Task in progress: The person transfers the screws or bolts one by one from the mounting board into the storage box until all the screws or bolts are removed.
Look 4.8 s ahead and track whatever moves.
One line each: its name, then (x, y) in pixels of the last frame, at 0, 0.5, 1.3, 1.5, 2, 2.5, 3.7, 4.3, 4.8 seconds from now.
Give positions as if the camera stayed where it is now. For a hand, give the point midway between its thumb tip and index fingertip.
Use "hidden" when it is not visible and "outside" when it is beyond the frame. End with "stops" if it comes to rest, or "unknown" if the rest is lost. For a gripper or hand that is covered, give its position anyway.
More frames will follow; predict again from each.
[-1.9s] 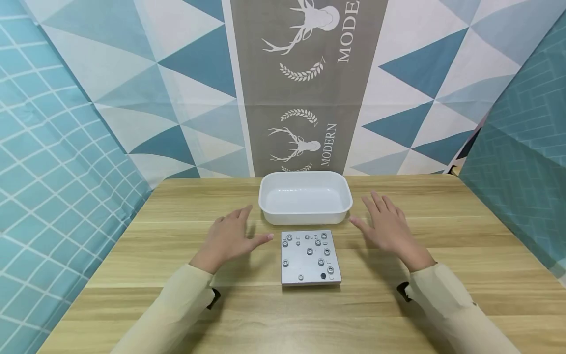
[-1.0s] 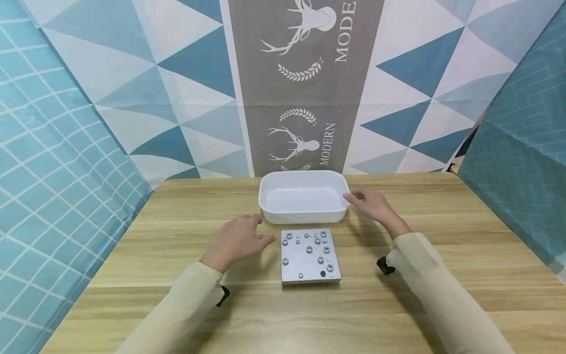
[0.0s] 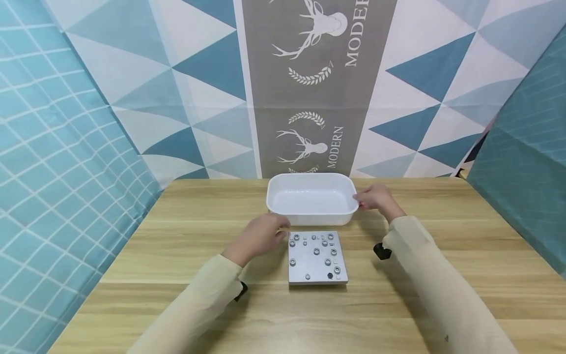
left hand: (282, 233) (288, 234) (293, 240) (293, 240) (294, 238) (294, 237) (299, 232) (299, 220) (295, 204)

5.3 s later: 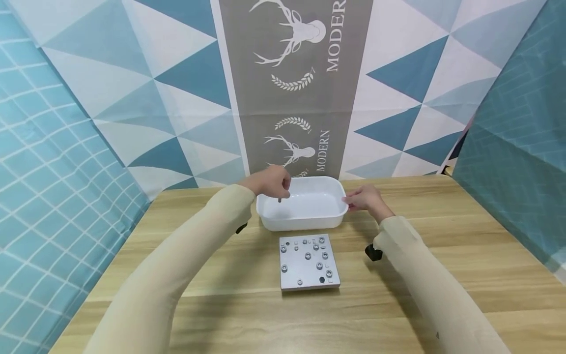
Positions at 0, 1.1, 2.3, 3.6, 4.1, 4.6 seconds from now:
large silver bolt: (279, 200) (288, 196) (291, 196) (290, 205) hidden hidden
left hand: (280, 194) (285, 190) (288, 191) (287, 202) (285, 208) (289, 228)

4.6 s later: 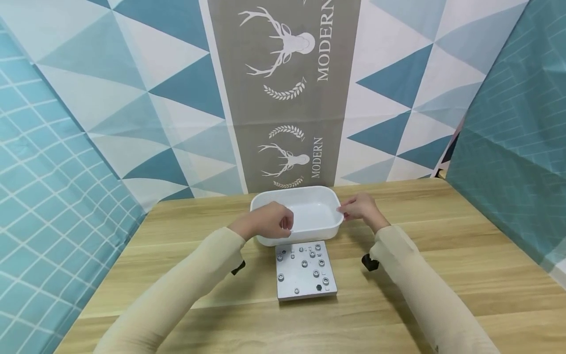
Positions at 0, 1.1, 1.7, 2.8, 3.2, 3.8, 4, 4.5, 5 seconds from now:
left hand: (284, 234) (291, 281) (292, 297) (291, 295) (291, 295) (291, 292) (290, 293) (290, 290) (290, 285)

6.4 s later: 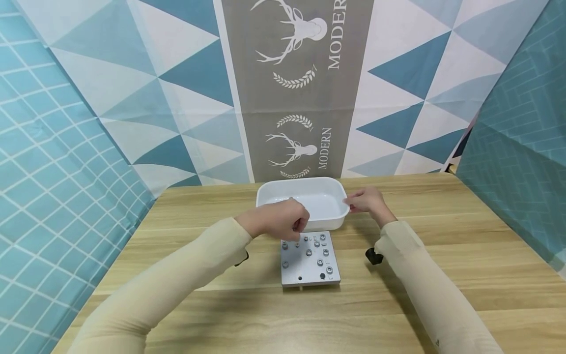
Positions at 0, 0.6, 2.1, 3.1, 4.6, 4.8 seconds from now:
left hand: (291, 235) (292, 228) (288, 200) (293, 189) (290, 192) (290, 193)

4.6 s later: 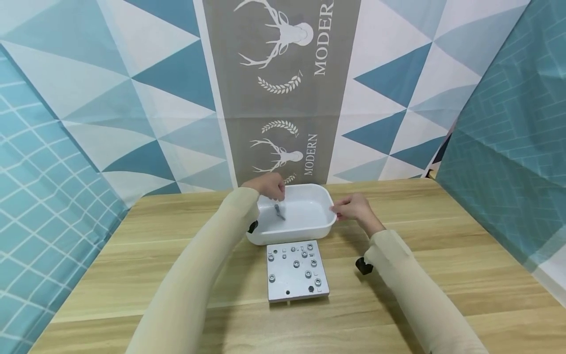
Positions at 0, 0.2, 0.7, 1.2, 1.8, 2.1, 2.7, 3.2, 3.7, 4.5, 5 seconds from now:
small silver bolt: (279, 204) (279, 205) (280, 218) stops
left hand: (276, 199) (276, 201) (277, 207) (282, 217) (284, 230) (282, 243) (279, 259) stops

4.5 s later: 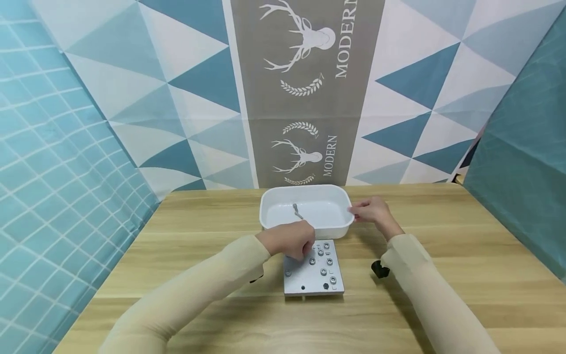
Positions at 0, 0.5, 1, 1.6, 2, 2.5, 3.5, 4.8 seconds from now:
left hand: (296, 257) (296, 256) (296, 255) (296, 254) (295, 252) (291, 249) (287, 230) (288, 214)

